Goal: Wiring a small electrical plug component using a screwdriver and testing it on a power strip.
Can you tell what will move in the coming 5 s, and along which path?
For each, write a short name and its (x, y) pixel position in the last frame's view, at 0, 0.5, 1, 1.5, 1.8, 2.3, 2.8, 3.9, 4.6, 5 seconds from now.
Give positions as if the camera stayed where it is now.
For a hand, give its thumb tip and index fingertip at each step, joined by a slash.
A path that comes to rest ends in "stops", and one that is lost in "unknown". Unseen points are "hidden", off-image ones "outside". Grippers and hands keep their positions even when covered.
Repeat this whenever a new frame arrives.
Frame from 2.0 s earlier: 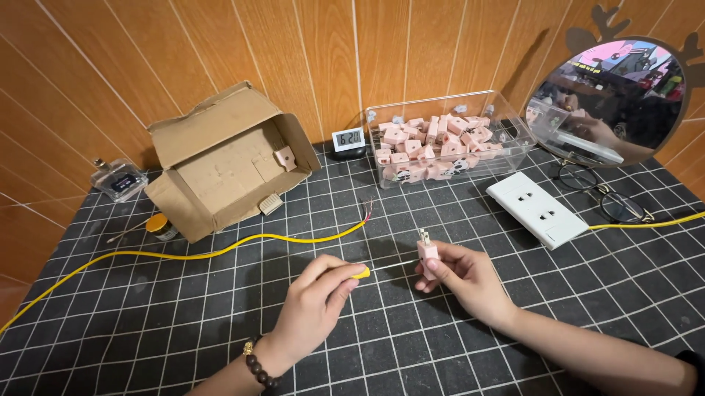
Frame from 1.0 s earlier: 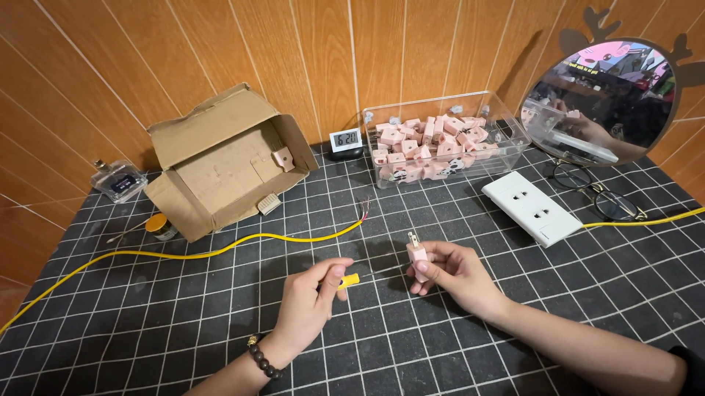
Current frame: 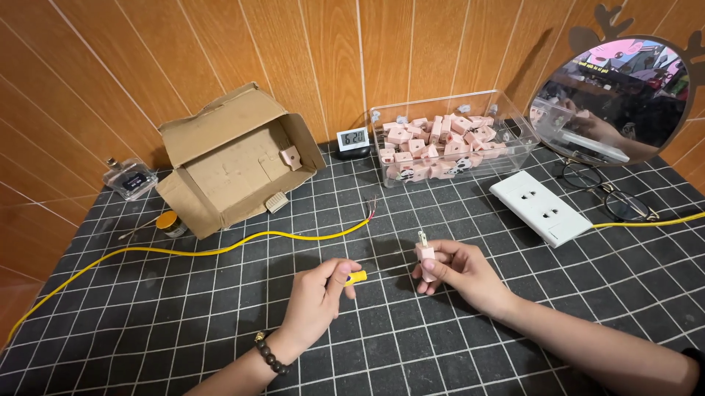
pink plug shell half: (423, 262) (423, 260) (423, 259) (424, 257) (423, 257) (422, 257) (423, 257) (408, 250) (420, 254) (430, 236)
pink plug shell half: (431, 259) (431, 256) (431, 256) (431, 254) (431, 254) (430, 255) (430, 255) (430, 251) (447, 253) (456, 264)
left hand: (348, 268)/(361, 269) (362, 278)/(365, 265) (355, 271)/(364, 269) (363, 280)/(365, 264) (361, 278)/(366, 262) (357, 274)/(364, 267) (359, 275)/(364, 265) (354, 274)/(364, 264) stops
right hand: (425, 264)/(412, 252) (426, 260)/(411, 255) (425, 258)/(411, 255) (426, 257)/(412, 253) (427, 255)/(414, 252) (425, 261)/(415, 243) (426, 261)/(417, 242) (425, 257)/(413, 241) (425, 260)/(418, 242) (440, 241)/(434, 221)

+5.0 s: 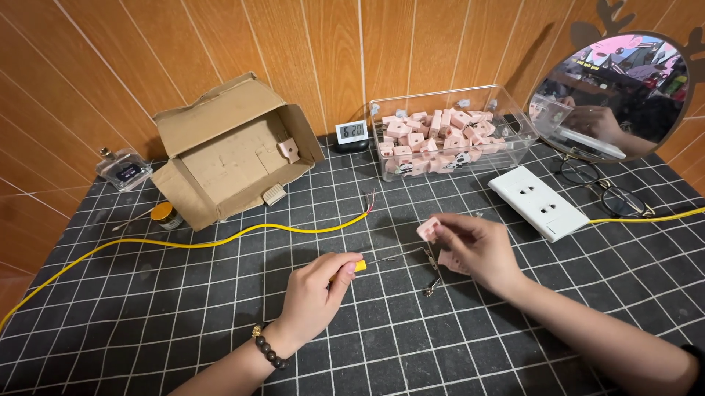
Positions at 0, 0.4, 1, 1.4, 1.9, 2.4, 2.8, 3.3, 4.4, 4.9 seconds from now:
yellow-handled screwdriver: (361, 265) (362, 268) (361, 269) (361, 271) (359, 269) (360, 269) (362, 266) (369, 272) stops
pink plug shell half: (453, 261) (453, 261) (471, 203) (465, 194) (467, 203) stops
left hand: (351, 268)/(360, 260) (353, 269)/(360, 263) (352, 269)/(360, 264) (353, 270)/(360, 267) (351, 269)/(358, 265) (353, 271)/(359, 260) (358, 275)/(362, 260) (364, 279)/(369, 265) (366, 284)/(373, 269) (362, 280)/(368, 270)
right hand: (439, 235)/(434, 216) (452, 225)/(457, 205) (486, 212)/(470, 187) (462, 222)/(458, 196) (448, 258)/(426, 247) (439, 259)/(430, 251) (444, 262)/(430, 251) (436, 257)/(426, 257) (434, 262)/(427, 256) (434, 264)/(427, 257)

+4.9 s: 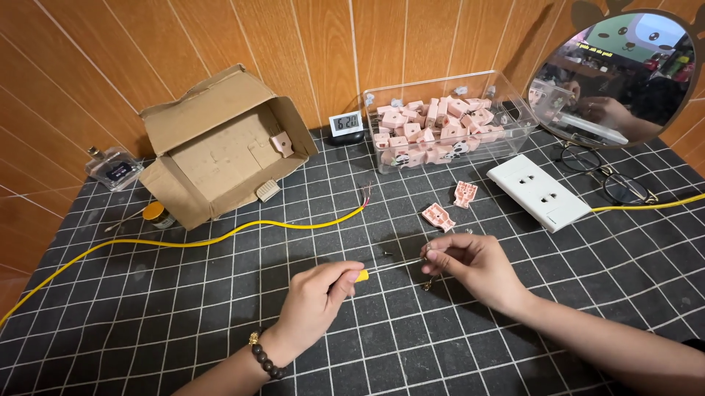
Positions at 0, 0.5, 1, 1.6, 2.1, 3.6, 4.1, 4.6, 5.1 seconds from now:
yellow-handled screwdriver: (363, 274) (360, 272) (362, 267) (355, 262) (356, 263) (367, 276) stops
metal plug prong: (425, 253) (424, 251) (427, 248) (413, 270) stops
metal plug prong: (430, 282) (430, 282) (430, 282) (430, 282) (432, 276) (432, 249) stops
right hand: (431, 258)/(424, 252) (430, 257)/(422, 250) (432, 252)/(425, 246) (433, 273)/(425, 266) (436, 281)/(431, 275) (439, 254)/(431, 250) (434, 259)/(429, 253) (432, 257)/(426, 253) (432, 253)/(426, 251)

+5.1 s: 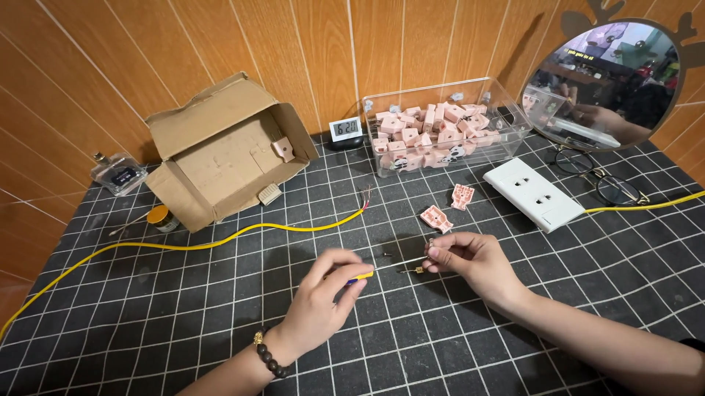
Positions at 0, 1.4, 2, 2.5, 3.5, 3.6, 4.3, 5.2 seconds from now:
yellow-handled screwdriver: (368, 274) (345, 262) (345, 262) (345, 262) (345, 262) (345, 262) (359, 247) (371, 259)
yellow electrical cable: (186, 247) (193, 249) (225, 297) (222, 282) (227, 287) stops
left hand: (365, 285)/(370, 270) (335, 236)/(338, 223) (388, 296)/(403, 286) (379, 282)/(395, 270) (381, 302)/(401, 294) (383, 299)/(395, 288) (352, 256)/(361, 236) (367, 271)/(373, 248)

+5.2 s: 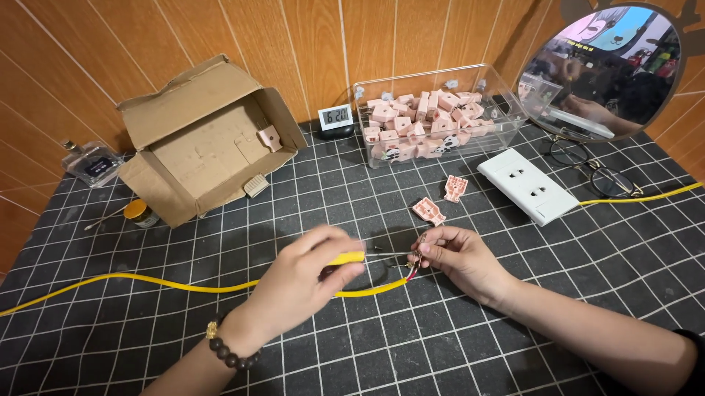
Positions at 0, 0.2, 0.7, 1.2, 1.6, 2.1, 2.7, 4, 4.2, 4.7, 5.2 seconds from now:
yellow-handled screwdriver: (359, 256) (361, 254) (359, 259) (339, 238) (364, 297) (361, 299) (363, 301) (359, 295) (359, 296) (360, 261) (355, 259)
metal plug prong: (401, 265) (401, 265) (401, 265) (401, 265) (401, 265) (410, 257) (422, 245) (424, 249) (422, 250) (419, 255) (416, 254)
metal plug prong: (419, 246) (419, 246) (419, 247) (419, 245) (415, 243) (407, 242) (411, 240) (406, 238) stops
left hand: (355, 269)/(361, 244) (354, 266)/(365, 257) (357, 269)/(358, 247) (340, 251)/(351, 234) (379, 296)/(371, 292) (380, 296)/(371, 291) (383, 300)/(376, 294) (378, 296)/(372, 297) (374, 294)/(371, 286) (351, 265)/(355, 255) (344, 251)/(349, 255)
right hand: (424, 250)/(421, 246) (424, 249)/(422, 246) (423, 249)/(420, 246) (416, 243)/(412, 240) (421, 250)/(415, 235) (406, 275)/(406, 267) (430, 246)/(425, 243) (427, 249)/(421, 247) (426, 250)/(418, 248) stops

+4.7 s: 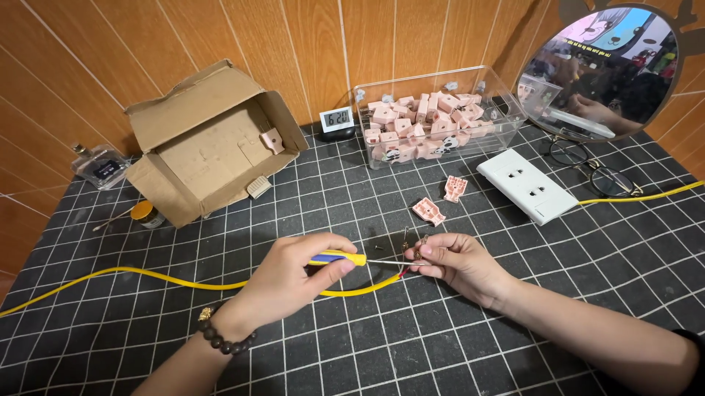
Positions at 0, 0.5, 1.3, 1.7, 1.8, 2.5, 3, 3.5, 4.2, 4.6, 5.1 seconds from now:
yellow-handled screwdriver: (359, 260) (354, 258) (360, 262) (357, 274) (353, 271) (315, 232) stops
pink plug shell half: (455, 188) (455, 188) (455, 188) (455, 188) (455, 188) (455, 188) (453, 199) (452, 207) (445, 233) (448, 220) (445, 226)
metal plug prong: (419, 254) (416, 254) (417, 251) (418, 249) (418, 250) (416, 249) (405, 239) (405, 238) (399, 225) (389, 214) (410, 235)
metal plug prong: (405, 240) (405, 242) (406, 243) (410, 245) (409, 245) (406, 242) (399, 234) (399, 235) (393, 223) (384, 212) (403, 238)
yellow electrical cable: (203, 286) (204, 287) (200, 285) (200, 286) (200, 287) (197, 286) (194, 290) stops
left hand: (350, 263)/(354, 254) (344, 250)/(349, 254) (349, 275)/(360, 265) (359, 281)/(367, 271) (360, 280)/(365, 271) (351, 263)/(355, 251) (378, 293)/(381, 287) (377, 294)/(380, 285) (376, 284)/(383, 277) (372, 278)/(378, 269) (374, 281)/(382, 261)
right hand: (423, 250)/(414, 245) (421, 250)/(414, 247) (423, 256)/(414, 250) (422, 253)/(413, 247) (422, 253)/(413, 248) (417, 246)/(407, 245) (437, 223)/(438, 188) (450, 212)/(458, 187) (443, 223)/(439, 208) (448, 218)/(444, 202) (437, 231)/(425, 226)

